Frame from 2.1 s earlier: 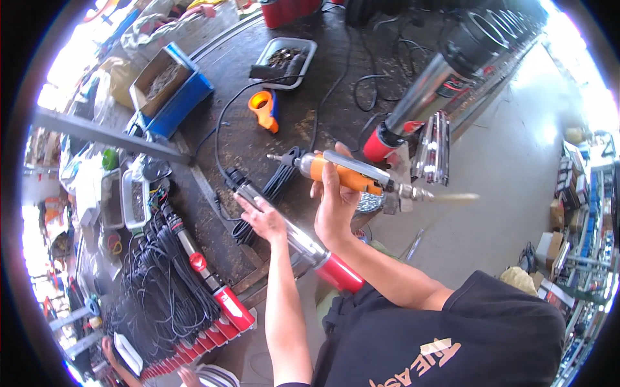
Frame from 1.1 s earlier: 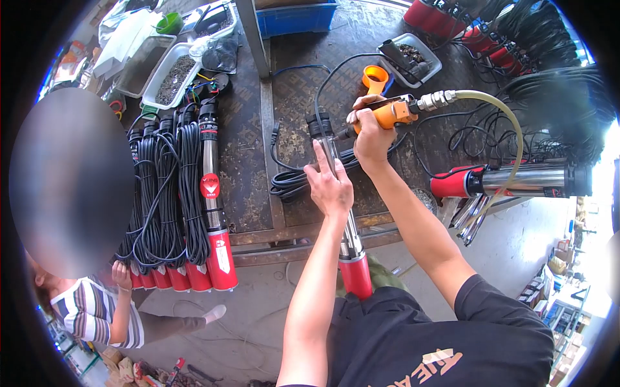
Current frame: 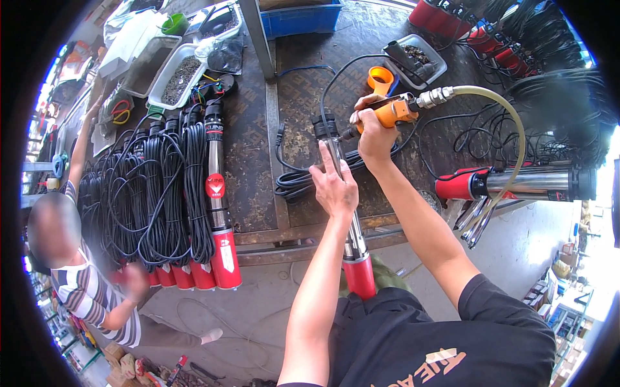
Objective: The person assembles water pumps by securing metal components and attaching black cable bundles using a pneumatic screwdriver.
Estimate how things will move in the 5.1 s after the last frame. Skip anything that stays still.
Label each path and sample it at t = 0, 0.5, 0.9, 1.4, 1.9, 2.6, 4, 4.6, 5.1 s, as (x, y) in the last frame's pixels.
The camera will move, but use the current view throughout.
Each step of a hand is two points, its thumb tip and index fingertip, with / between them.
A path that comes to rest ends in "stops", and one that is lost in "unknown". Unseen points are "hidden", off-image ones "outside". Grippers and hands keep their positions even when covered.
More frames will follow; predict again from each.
orange pneumatic screwdriver: (387, 115) (396, 112) (395, 114) (396, 117) (401, 112) (395, 113) (396, 128) stops
steel pump with red base: (346, 213) (350, 211) (353, 209) (354, 211) (349, 180) (347, 183) (349, 210) stops
right hand: (359, 111)/(365, 102) (368, 108)/(370, 101) (371, 108)/(372, 99) (375, 109)/(375, 100) (377, 103)/(375, 97) (371, 107)/(370, 100) (374, 119)/(379, 107) stops

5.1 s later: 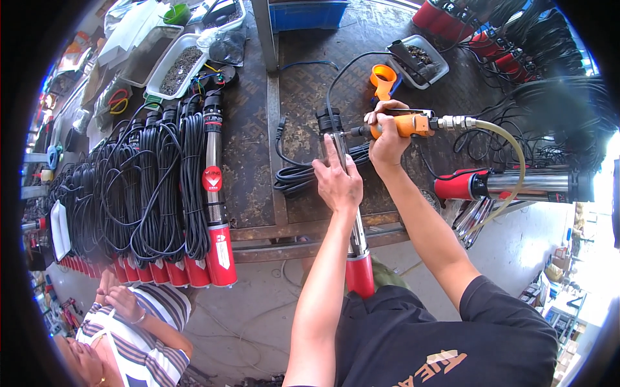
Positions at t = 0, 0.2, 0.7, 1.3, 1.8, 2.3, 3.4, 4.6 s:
orange pneumatic screwdriver: (402, 125) (402, 125) (402, 123) (392, 115) (398, 119) (385, 112) (452, 197) (445, 290)
right hand: (379, 116)/(385, 104) (379, 116)/(386, 103) (376, 115)/(383, 103) (364, 110)/(371, 100) (370, 112)/(374, 99) (358, 110)/(360, 98) (423, 177)/(433, 166) (434, 280)/(439, 276)

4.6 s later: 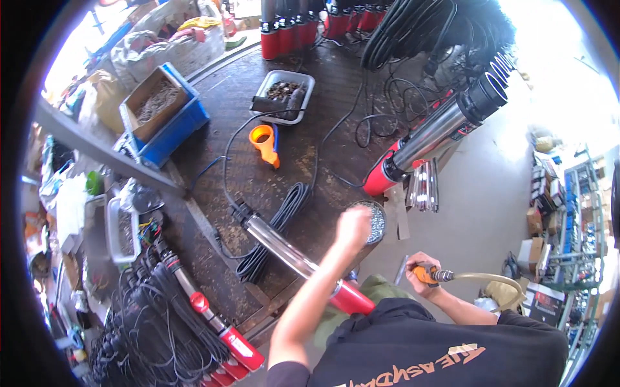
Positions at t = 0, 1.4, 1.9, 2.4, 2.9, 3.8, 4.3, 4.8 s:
orange pneumatic screwdriver: (424, 273) (363, 255) (267, 216) (260, 197) (262, 187) (358, 208) (455, 241) (455, 249)
steel pump with red base: (298, 263) (298, 263) (302, 256) (301, 255) (303, 258) (310, 267) stops
left hand: (367, 218)/(367, 218) (292, 256)/(299, 249) (257, 216)/(259, 214) (291, 225)/(261, 235) (291, 224)/(262, 232) (301, 219)/(284, 215) (359, 211)/(357, 212) (363, 253)/(368, 251)
right hand: (410, 271)/(410, 266) (335, 256)/(331, 239) (250, 222)/(242, 216) (248, 208)/(241, 203) (246, 202)/(239, 191) (320, 210)/(326, 203) (437, 233)/(446, 225) (436, 246)/(441, 234)

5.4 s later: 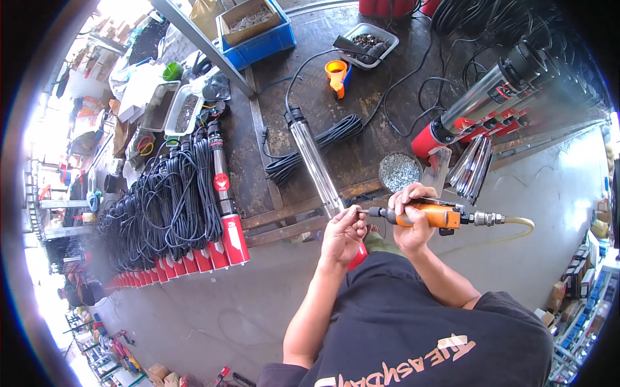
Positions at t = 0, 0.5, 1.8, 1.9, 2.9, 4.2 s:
orange pneumatic screwdriver: (429, 216) (381, 210) (396, 203) (398, 203) (373, 173) (410, 176)
steel pump with red base: (324, 186) (325, 186) (329, 185) (330, 185) (331, 184) (309, 191)
left hand: (351, 209)/(357, 208) (336, 204)/(339, 207) (339, 210)/(345, 209) (341, 210)/(347, 209) (350, 200)/(337, 213) (331, 211)/(302, 207)
right hand: (408, 210)/(414, 196) (361, 203)/(365, 196) (375, 201)/(376, 188) (377, 203)/(378, 189) (352, 176)/(353, 167) (396, 154)/(381, 155)

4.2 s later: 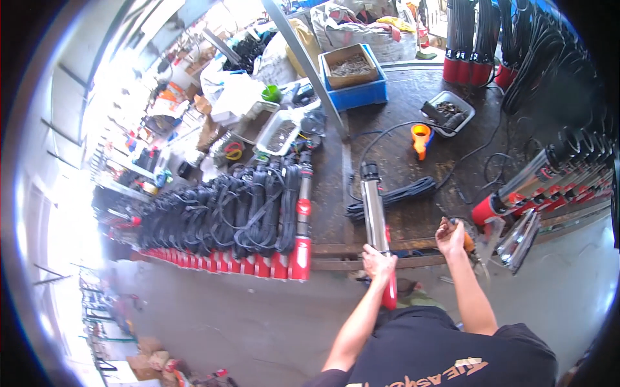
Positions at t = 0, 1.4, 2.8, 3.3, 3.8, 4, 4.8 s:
steel pump with red base: (379, 235) (323, 210) stops
black cable bundle: (391, 197) (344, 167) (305, 207) stops
steel pump with red base: (523, 180) (523, 180) (523, 180) (523, 180) (523, 180) (523, 180) (490, 179)
left hand: (391, 257)/(368, 247) (365, 191)/(378, 194) unknown
right hand: (457, 218)/(444, 217) (360, 209)/(354, 178) (463, 240)/(475, 229) (475, 247)/(486, 231) (441, 249)/(459, 222) (445, 249)/(464, 223) (456, 242)/(480, 237)

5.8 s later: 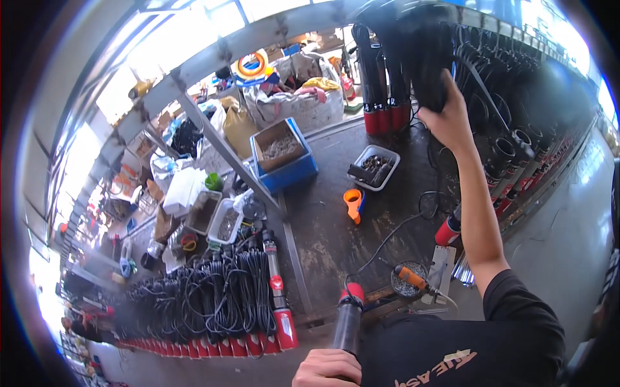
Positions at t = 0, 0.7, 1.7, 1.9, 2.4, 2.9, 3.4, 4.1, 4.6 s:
steel pump with red base: (347, 331) (336, 335) (319, 343) (313, 343) (345, 324) (374, 341) (382, 331) (354, 371) (370, 371)
black cable bundle: (429, 63) (342, 251) stops
thin metal mesh strip: hidden hidden (440, 266) (440, 266) (440, 266) (440, 266) (440, 266) (441, 246) (371, 310)
left hand: outside outside outside outside/(259, 384) (338, 382)/(324, 371) (410, 377)/(408, 370) outside/(418, 369) (333, 316)/(331, 306) (356, 313)/(360, 306)
right hand: (420, 109)/(424, 82) (333, 200)/(330, 200) (329, 292)/(326, 296) (345, 285)/(339, 289) (351, 272)/(337, 287) (371, 290)/(359, 306) (439, 274)/(442, 250) (455, 242)/(458, 235) (386, 313)/(376, 303)

